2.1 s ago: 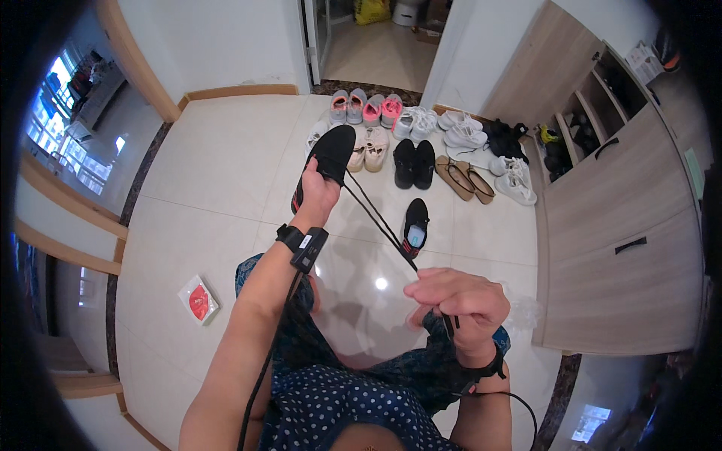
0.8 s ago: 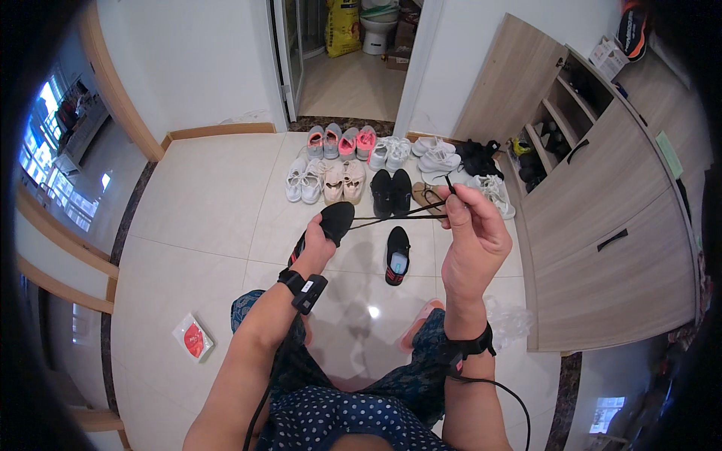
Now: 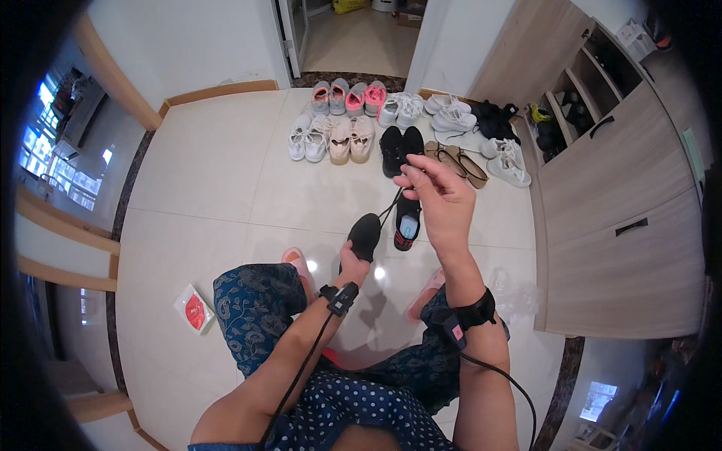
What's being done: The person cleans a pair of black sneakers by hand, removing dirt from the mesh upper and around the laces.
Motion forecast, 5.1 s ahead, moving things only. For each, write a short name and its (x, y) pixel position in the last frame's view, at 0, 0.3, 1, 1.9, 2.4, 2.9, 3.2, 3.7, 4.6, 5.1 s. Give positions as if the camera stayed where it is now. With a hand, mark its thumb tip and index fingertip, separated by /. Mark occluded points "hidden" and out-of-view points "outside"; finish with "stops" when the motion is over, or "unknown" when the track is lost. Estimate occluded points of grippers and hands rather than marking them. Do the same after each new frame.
black sneaker with red stripes: (363, 238) (367, 223) (362, 199) (362, 199) (362, 199) (362, 199) (362, 199) (364, 200) (409, 172) (424, 173)
black shoelace: (390, 206) (379, 176) (376, 153) (380, 154) (378, 155) (374, 158) (375, 158) (389, 130) (408, 221) (422, 225)
left hand: (349, 240)/(358, 232) (353, 226)/(362, 218) (375, 162)/(378, 161) (373, 137)/(379, 137) (382, 142)/(389, 147) (376, 142)/(378, 138) (358, 183)/(356, 179) (349, 216)/(352, 207) (351, 180)/(368, 160) (383, 166)/(400, 166)
right hand: (414, 171)/(409, 159) (389, 144)/(385, 135) (382, 133)/(380, 126) (386, 139)/(386, 136) (385, 138)/(383, 135) (380, 147)/(376, 143) (377, 145)/(371, 151) (383, 137)/(376, 142) (451, 174)/(442, 168) (459, 172)/(453, 168)

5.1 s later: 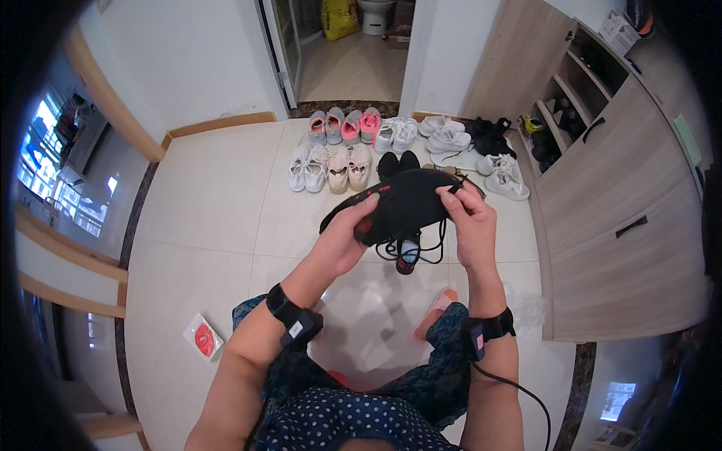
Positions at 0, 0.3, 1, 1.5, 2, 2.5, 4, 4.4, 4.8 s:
black sneaker with red stripes: (400, 205) (358, 182) (335, 189) (317, 183) (326, 189) (341, 211) (336, 221) (312, 197) (310, 195)
black shoelace: (412, 250) (430, 220) (386, 236) (379, 242) (378, 230) (371, 255) (376, 261) (355, 261) (364, 248)
left hand: (371, 196)/(388, 195) (334, 181)/(350, 173) (321, 191)/(331, 181) (303, 183)/(317, 173) (307, 184)/(324, 174) (363, 228)/(364, 238) (377, 240)/(383, 245) (337, 204)/(343, 214) (336, 206)/(340, 213)
right hand: (444, 196)/(438, 192) (495, 188)/(485, 181) (430, 225)/(426, 222) (439, 239)/(427, 234) (434, 222)/(426, 210) (400, 224)/(398, 211) (386, 232)/(383, 220) (385, 254)/(380, 253) (363, 240)/(363, 228)

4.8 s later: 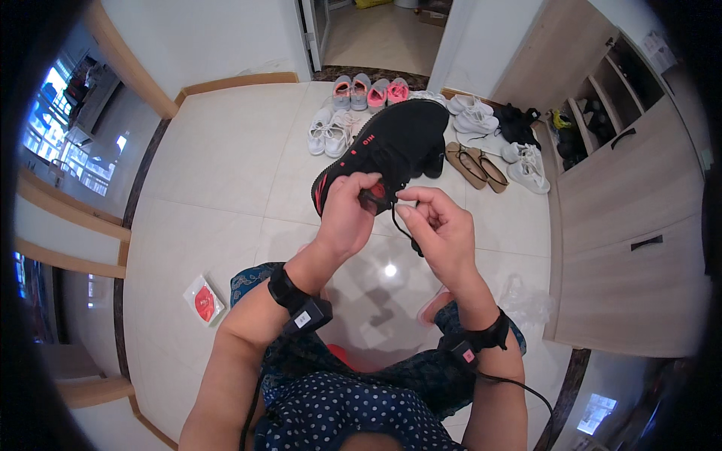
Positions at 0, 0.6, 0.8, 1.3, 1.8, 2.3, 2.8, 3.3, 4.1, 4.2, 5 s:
black sneaker with red stripes: (384, 152) (386, 157) (386, 157) (401, 152) (392, 165) (378, 167) (398, 187) (397, 193) (392, 186) (393, 186) (405, 179)
black shoelace: (398, 223) (401, 242) (382, 276) (372, 216) (395, 234) (395, 213) (399, 224) (399, 223) (396, 200) (396, 200) (400, 196)
left hand: (370, 173)/(375, 181) (372, 185)/(382, 182) (363, 178)/(385, 165) (352, 174)/(378, 162) (383, 175)/(390, 174) (363, 170)/(371, 165) (401, 191)/(409, 187) (401, 205)/(406, 196) (365, 177)/(375, 178) (364, 176)/(376, 176) (387, 198)/(395, 180)
right hand: (399, 214)/(399, 201) (405, 222)/(407, 216) (388, 249)/(387, 250) (403, 212)/(411, 198) (408, 207)/(404, 200) (413, 230)/(414, 228) (414, 201)/(411, 201) (415, 204)/(413, 201) (435, 210)/(427, 199) (434, 210)/(428, 199) (428, 208)/(425, 191)

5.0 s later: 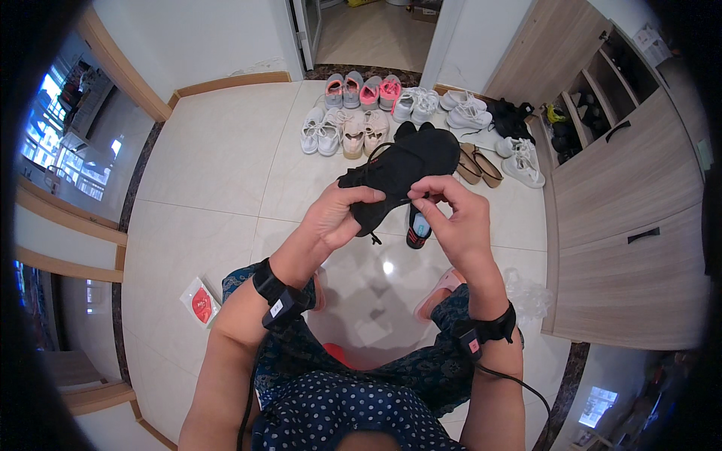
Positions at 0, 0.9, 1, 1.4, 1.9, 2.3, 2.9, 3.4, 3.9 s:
black shoelace: (393, 192) (391, 195) (389, 196) (386, 198) stops
left hand: (379, 194)/(388, 176) (378, 203)/(387, 184) (379, 204)/(387, 185) (374, 200)/(386, 186) (369, 188)/(380, 177) (367, 187)/(386, 172) (368, 185)/(380, 174) (368, 186)/(378, 179) (365, 184)/(373, 177)
right hand: (421, 204)/(417, 187) (415, 214)/(408, 197) (412, 216)/(406, 199) (408, 219)/(404, 203) (402, 214)/(400, 204) (397, 210)/(399, 195) (406, 203)/(404, 189) (402, 214)/(402, 195) (402, 211)/(400, 194)

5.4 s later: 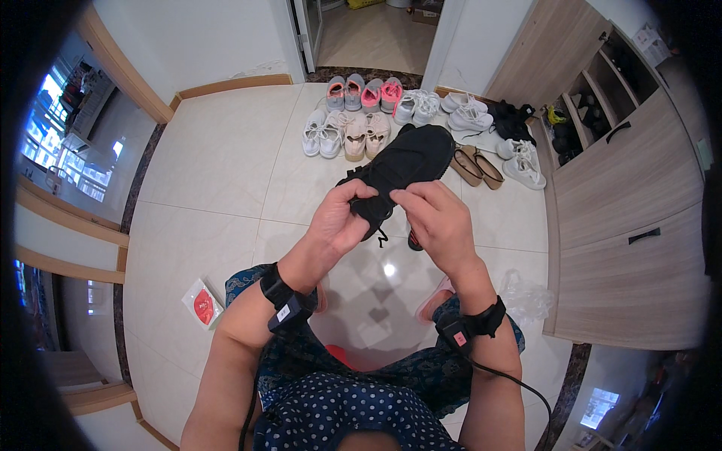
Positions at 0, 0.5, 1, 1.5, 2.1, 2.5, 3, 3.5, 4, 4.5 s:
black sneaker with red stripes: (397, 169) (396, 167) (371, 148) (386, 154) (379, 169) (385, 183) (386, 185) (390, 192) stops
black shoelace: (384, 203) (380, 215) (380, 224) (385, 229) (395, 234) (397, 229) (397, 229) (400, 236) stops
left hand: (370, 189)/(384, 178) (363, 178)/(388, 166) (340, 159)/(363, 143) (341, 158)/(373, 145) (349, 166)/(382, 156) (368, 192)/(400, 189) (373, 207)/(391, 210) (381, 218)/(397, 228) (389, 219)/(402, 228) (393, 207)/(405, 218)
right hand: (409, 212)/(403, 197) (406, 218)/(399, 206) (405, 232)/(398, 230) (388, 229)/(388, 227) (424, 200)/(412, 184) (422, 199)/(423, 188) (416, 206)/(422, 193) (419, 211)/(419, 194) (415, 211)/(413, 195) (429, 196)/(428, 190)

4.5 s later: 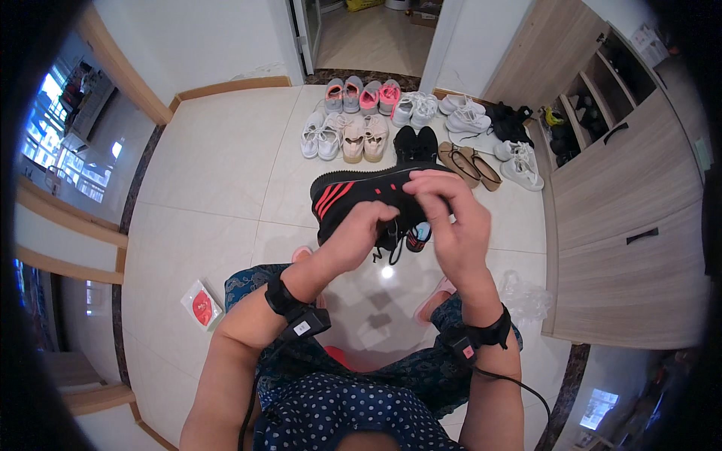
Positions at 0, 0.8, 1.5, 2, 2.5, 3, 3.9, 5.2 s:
black sneaker with red stripes: (384, 194) (387, 167) (391, 164) (389, 157) (391, 177) (381, 185) (377, 186) (379, 191)
black shoelace: (396, 240) (382, 213) (373, 220) (372, 216) (383, 228) (384, 243) (383, 204) (385, 204)
left hand: (390, 207)/(402, 218) (363, 184)/(391, 166) (363, 178)/(392, 161) (367, 183)/(378, 179) (395, 199)/(400, 194) (370, 188)/(380, 183) (369, 185)/(374, 178) (372, 190)/(380, 184)
right hand: (425, 195)/(424, 189) (387, 213)/(392, 201) (377, 252)/(382, 245) (388, 220)/(392, 221) (400, 205)/(398, 202) (408, 206)/(404, 197) stops

